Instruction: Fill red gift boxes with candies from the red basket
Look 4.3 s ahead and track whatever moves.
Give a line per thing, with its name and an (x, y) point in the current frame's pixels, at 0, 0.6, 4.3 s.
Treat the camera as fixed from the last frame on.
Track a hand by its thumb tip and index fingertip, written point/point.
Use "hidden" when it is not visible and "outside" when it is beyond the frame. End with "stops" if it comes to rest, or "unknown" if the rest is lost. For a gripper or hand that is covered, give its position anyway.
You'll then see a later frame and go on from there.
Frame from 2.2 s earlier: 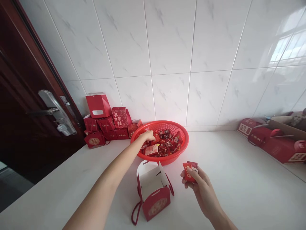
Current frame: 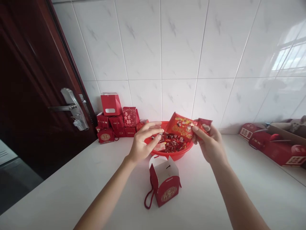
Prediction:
red gift box with gold emblem and rope handles: (165, 183) (165, 183) (158, 182)
bunch of small red candy packets: (203, 127) (184, 136) hidden
red and gold snack packet: (181, 126) (174, 149) (157, 178)
left hand: (160, 136)/(165, 135) (160, 163)/(153, 166) unknown
right hand: (192, 127)/(196, 130) (175, 141)/(178, 140) (166, 164)/(160, 159)

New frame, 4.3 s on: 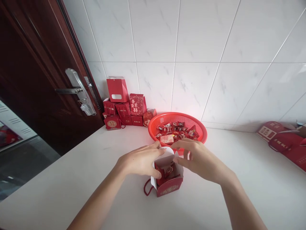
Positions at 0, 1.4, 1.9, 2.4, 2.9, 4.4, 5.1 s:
red gift box with gold emblem and rope handles: (167, 177) (168, 179) (170, 180) (173, 181) (173, 180) (180, 181) (190, 173)
right hand: (176, 159)/(170, 153) (187, 205)/(181, 196) (180, 182)/(187, 186) (182, 177)/(193, 179) (183, 184)/(182, 168) (183, 176)/(179, 171) (183, 157)/(188, 154)

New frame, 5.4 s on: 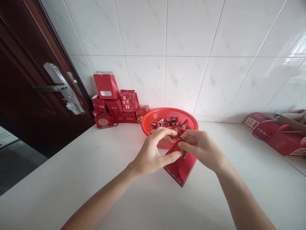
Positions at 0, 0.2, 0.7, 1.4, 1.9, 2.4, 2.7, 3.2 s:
red gift box with gold emblem and rope handles: (180, 165) (182, 164) (185, 170) (222, 148) (222, 147) (224, 146) (210, 162) (197, 164)
left hand: (181, 155)/(179, 137) (185, 160)/(180, 152) (181, 170)/(183, 163) (194, 189)/(192, 191) (193, 196)/(194, 198) (194, 197)/(194, 198) (199, 188)/(193, 161) (200, 178)/(188, 149)
right hand: (178, 145)/(182, 146) (179, 142)/(183, 144) (185, 152)/(186, 154) (225, 131)/(226, 134) (222, 138)/(225, 137) (226, 128)/(233, 132) (212, 135)/(217, 142) (200, 142)/(205, 149)

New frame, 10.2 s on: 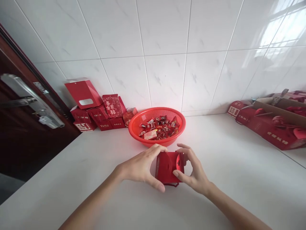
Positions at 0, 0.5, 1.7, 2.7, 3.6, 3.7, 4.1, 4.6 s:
red gift box with gold emblem and rope handles: (170, 168) (166, 169) (167, 169) (163, 168) (163, 169) (161, 172) (159, 174) (156, 173)
left hand: (163, 191)/(167, 155) (169, 165)/(173, 163) (166, 169)/(171, 162) (162, 169)/(157, 170) (154, 175)/(155, 185) (152, 183)/(152, 192) (149, 176)/(153, 177) (154, 174)/(153, 148)
right hand: (173, 170)/(176, 154) (166, 173)/(171, 156) (166, 172)/(168, 156) (179, 158)/(175, 149) (175, 175)/(168, 177) (175, 175)/(169, 179) (175, 175)/(168, 181) (175, 176)/(167, 181)

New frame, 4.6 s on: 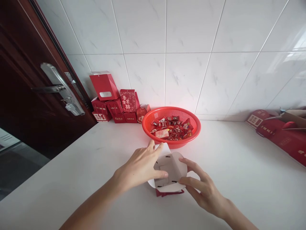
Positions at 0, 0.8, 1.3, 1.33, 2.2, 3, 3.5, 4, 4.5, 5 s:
red gift box with gold emblem and rope handles: (168, 172) (171, 182) (168, 177) (168, 177) (168, 172) stops
few dark red wrapped candies: hidden hidden hidden hidden (172, 128) (177, 118) (175, 118) (175, 119) (180, 118) (181, 118)
left hand: (166, 173)/(166, 147) (176, 203)/(165, 154) (175, 182)/(166, 160) (174, 179)/(166, 161) (169, 143)/(171, 139) (174, 122)/(178, 119) (171, 118)/(172, 114) (171, 120)/(173, 114) (164, 138)/(166, 138) (163, 142)/(161, 136)
right hand: (187, 179)/(179, 183) (192, 180)/(179, 178) (193, 139)/(184, 138) (192, 135)/(184, 133) (175, 128)/(172, 128) (177, 115)/(177, 122) (176, 124)/(176, 118) (174, 124)/(174, 119) (177, 120)/(180, 119) (177, 120)/(180, 119)

